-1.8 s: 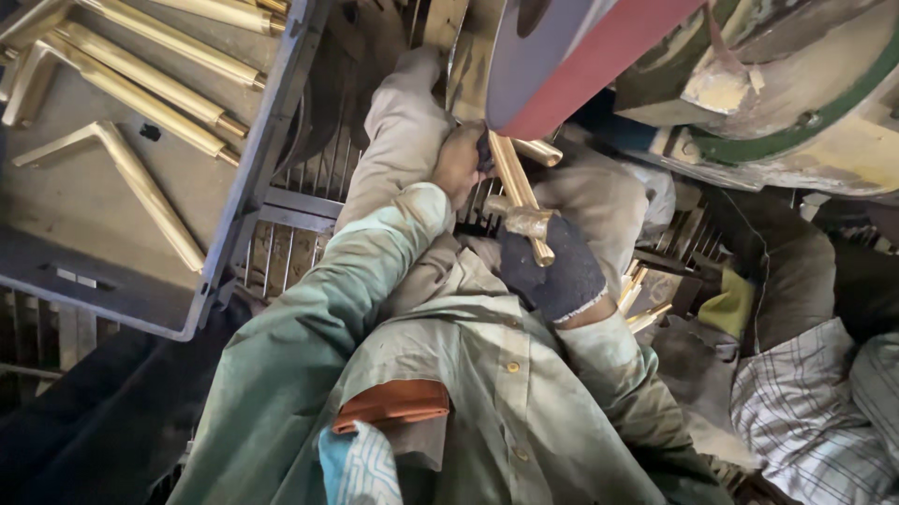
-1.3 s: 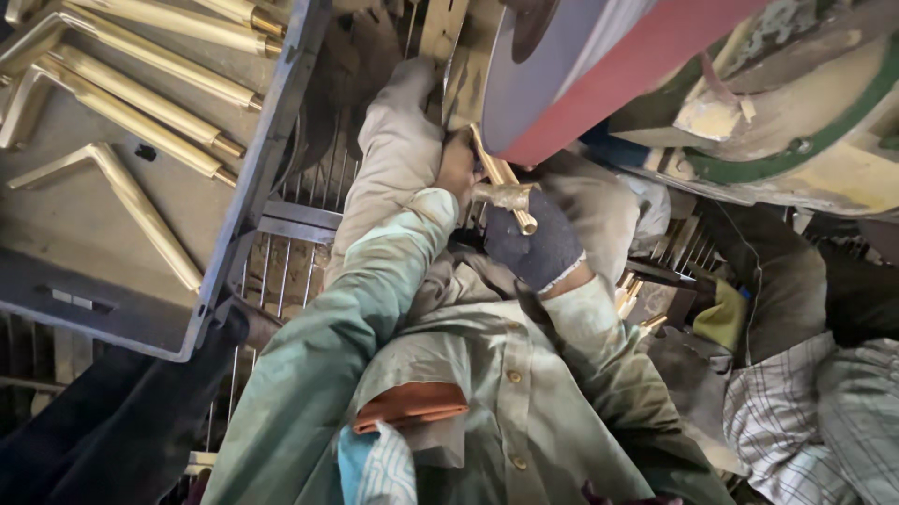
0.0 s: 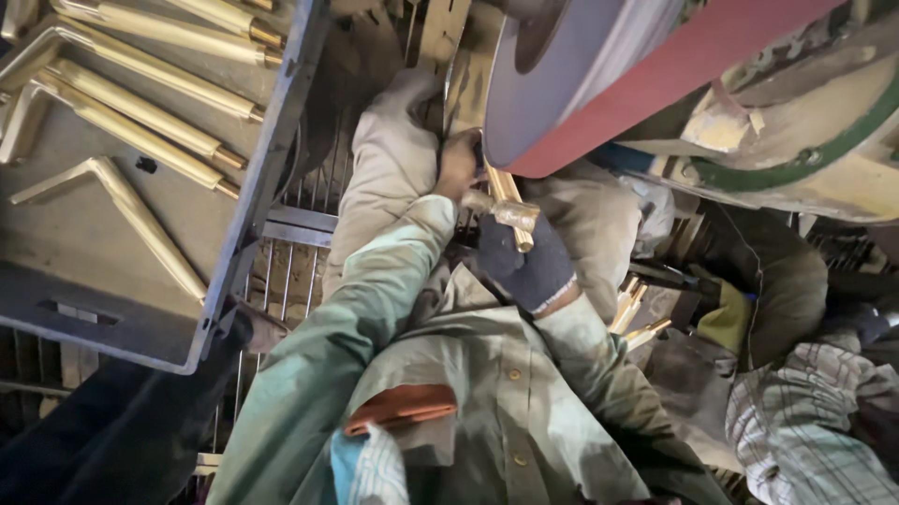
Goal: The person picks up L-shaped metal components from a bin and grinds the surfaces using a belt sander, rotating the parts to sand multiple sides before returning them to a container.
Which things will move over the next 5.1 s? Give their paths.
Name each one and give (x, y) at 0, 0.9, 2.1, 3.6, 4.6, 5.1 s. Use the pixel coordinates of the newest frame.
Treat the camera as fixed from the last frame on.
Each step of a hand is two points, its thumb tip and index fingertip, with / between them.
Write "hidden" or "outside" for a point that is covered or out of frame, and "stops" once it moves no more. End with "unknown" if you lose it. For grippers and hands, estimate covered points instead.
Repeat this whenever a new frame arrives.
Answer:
L-shaped brass handle: (503, 188) (506, 195) (502, 186) (512, 196) (524, 219) (566, 195)
small dark cloth pad: hidden (472, 159) hidden hidden (461, 161) (466, 204)
left hand: (476, 132)/(491, 132) (489, 169)/(482, 148) (474, 155)/(469, 145) (471, 150)/(466, 128) (487, 176)/(486, 159) (502, 221)/(498, 193)
right hand: (516, 207)/(513, 225) (509, 255)/(508, 278) (513, 219)/(500, 232) (521, 245)/(489, 244) (577, 317)/(549, 294) (561, 249)/(548, 229)

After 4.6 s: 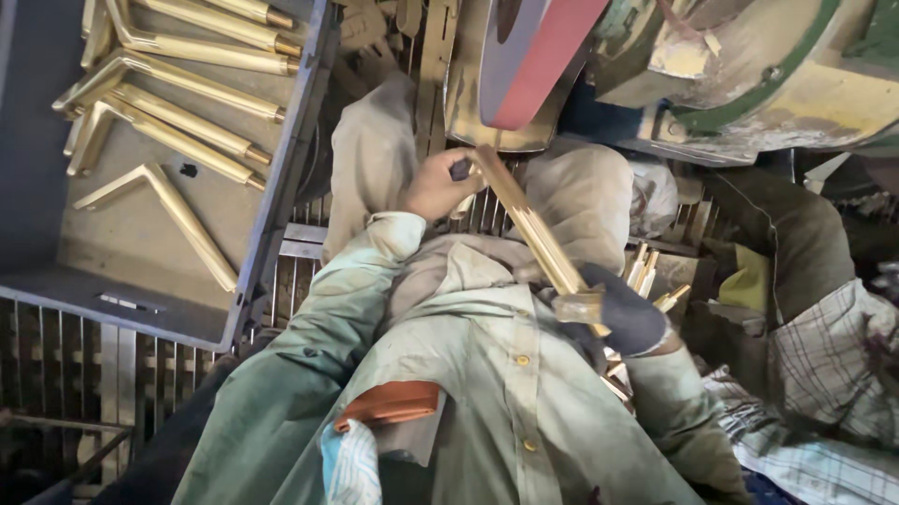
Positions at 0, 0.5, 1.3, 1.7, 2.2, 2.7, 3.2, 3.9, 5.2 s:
L-shaped brass handle: (523, 217) (558, 188) (533, 205) (530, 207) (519, 181) (507, 175) (515, 195) (506, 176) (512, 191)
small dark cloth pad: (461, 168) (463, 204) (442, 192) (472, 169) (478, 161) (477, 172) (472, 162) stops
left hand: (486, 180)/(485, 165) (499, 218)/(493, 192) (447, 168)/(446, 167) (472, 138)/(488, 148) (472, 133)/(488, 138) (469, 138)/(482, 147) (468, 135)/(482, 142) (466, 129)/(481, 136) (460, 130)/(480, 140)
right hand: (576, 305)/(552, 288) (559, 242)/(546, 224) (546, 257)/(531, 265) (534, 264)/(525, 268) (500, 233)/(505, 226) (504, 199)/(492, 215) (503, 250)/(513, 263) (513, 204)/(530, 177) (502, 231)/(524, 240)

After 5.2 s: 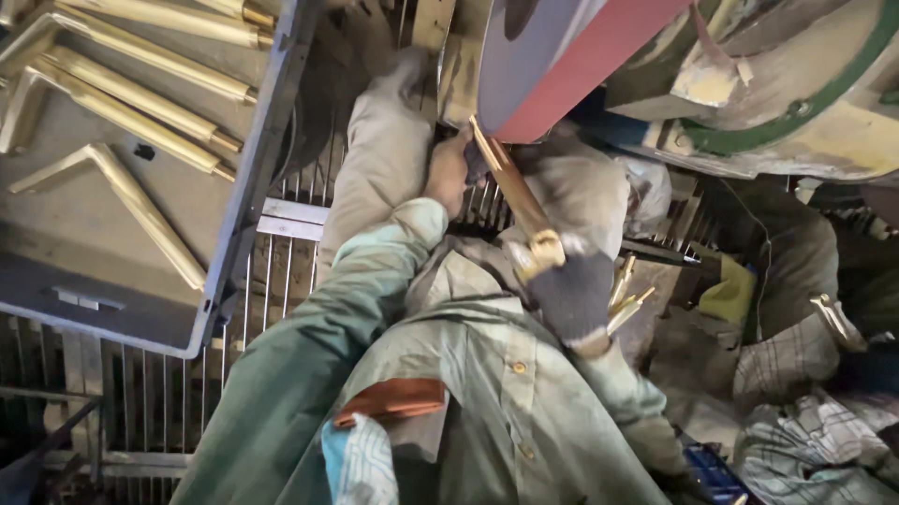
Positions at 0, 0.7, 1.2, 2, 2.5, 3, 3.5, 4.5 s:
L-shaped brass handle: (521, 202) (521, 188) (551, 208) (523, 206) (516, 199) (510, 192) (511, 207) (508, 203)
left hand: (467, 129)/(487, 141) (476, 134)/(492, 145) (474, 132)/(492, 138) (482, 137)/(498, 146) (480, 131)/(496, 139) (479, 145)/(494, 154) (478, 135)/(492, 144) (477, 133)/(493, 146)
right hand: (515, 251)/(536, 260) (510, 230)/(515, 259) (563, 274)/(556, 261) (545, 232)/(467, 238) (504, 221)/(452, 208) (502, 201)/(456, 190) (488, 248)/(454, 241) (491, 266)/(472, 255)

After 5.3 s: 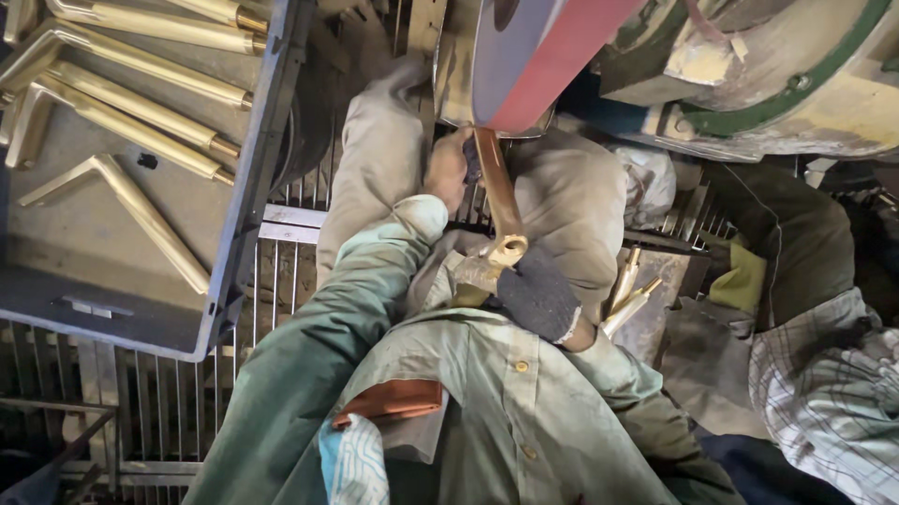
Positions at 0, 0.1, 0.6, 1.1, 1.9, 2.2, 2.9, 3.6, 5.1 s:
L-shaped brass handle: (501, 208) (501, 204) (495, 188) (538, 188) (575, 203) (578, 180) (590, 183) (577, 218) hidden
small dark cloth pad: (471, 159) (470, 159) (465, 159) (459, 158) (453, 170) (461, 157) (462, 164) (463, 172) (447, 157)
left hand: (467, 127)/(483, 137) (466, 125)/(482, 137) (462, 125)/(479, 131) (445, 123)/(474, 129) (461, 129)/(473, 135) (467, 115)/(471, 113) (462, 107)/(462, 106) (458, 127)/(472, 139) (476, 165)/(467, 136)
right hand: (491, 271)/(479, 260) (491, 263)/(483, 253) (485, 234)/(469, 242) (554, 276)/(548, 269) (641, 253)/(649, 226) (634, 215)/(641, 187) (663, 198)/(635, 181) (677, 241)/(663, 228) (662, 293)/(670, 285)

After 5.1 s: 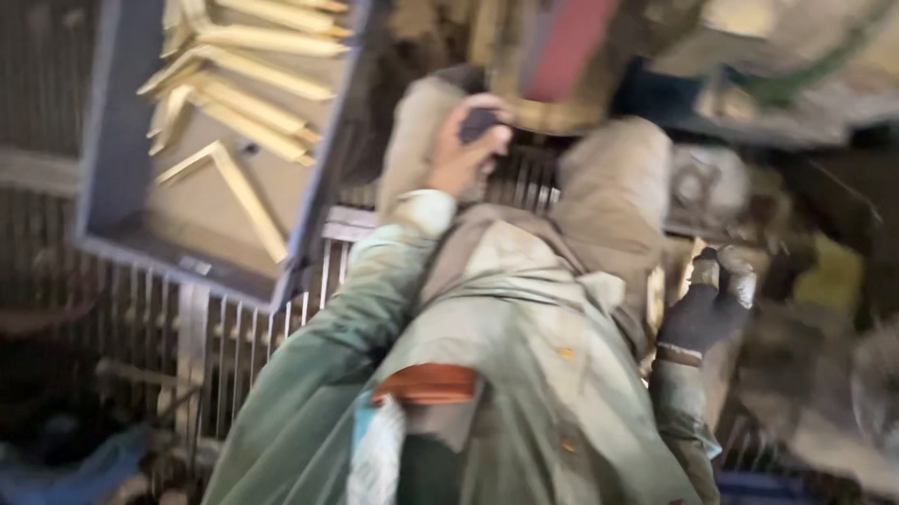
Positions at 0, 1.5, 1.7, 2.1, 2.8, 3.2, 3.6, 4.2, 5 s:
L-shaped brass handle: (242, 187) (242, 187) (221, 193) (236, 189) (258, 157) (452, 202) (498, 207) (493, 194) (490, 192)
small dark cloth pad: (478, 126) (248, 181) (222, 210) (235, 221) (225, 186) (414, 197) (474, 198) (471, 189) (469, 188)
left hand: (504, 132)/(497, 107) (262, 171)/(249, 167) (232, 203)/(214, 197) (252, 213)/(239, 219) (258, 177)/(257, 165) (437, 214)/(446, 210) (492, 216)/(487, 222) (492, 202)/(480, 212) (490, 200)/(483, 211)
right hand: (708, 264)/(717, 255) (580, 219)/(581, 205) (580, 220)/(582, 206) (577, 219)/(579, 207) (580, 211)/(583, 195) (592, 210)/(595, 195) stops

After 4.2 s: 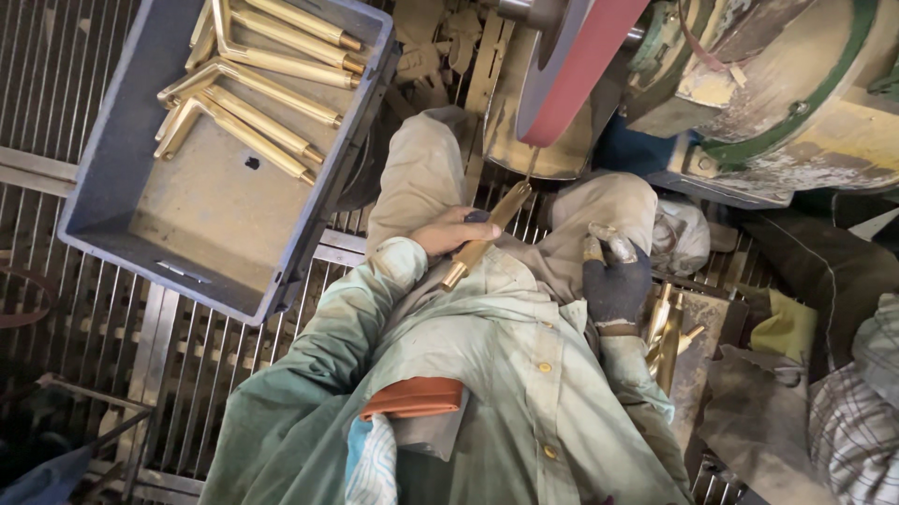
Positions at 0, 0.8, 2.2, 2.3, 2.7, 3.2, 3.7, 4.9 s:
L-shaped brass handle: (494, 224) (493, 222) (492, 223) (492, 223) (496, 223) (565, 213) (604, 219) (576, 197)
small dark cloth pad: (478, 217) (476, 216) (475, 214) (476, 215) (480, 216) (548, 211) (537, 222) (504, 186)
left hand: (497, 230)/(485, 240) (496, 228)/(488, 238) (496, 227)/(487, 238) (495, 227)/(486, 237) (501, 230)/(488, 239) (572, 235)/(571, 229) (561, 241)/(567, 221) (522, 202)/(522, 167)
right hand: (593, 244)/(593, 229) (592, 241)/(595, 228) (592, 240)/(595, 224) (591, 239)/(594, 224) (589, 240)/(592, 225) (583, 229)/(577, 214) (598, 222)/(585, 217) (600, 219)/(613, 198)

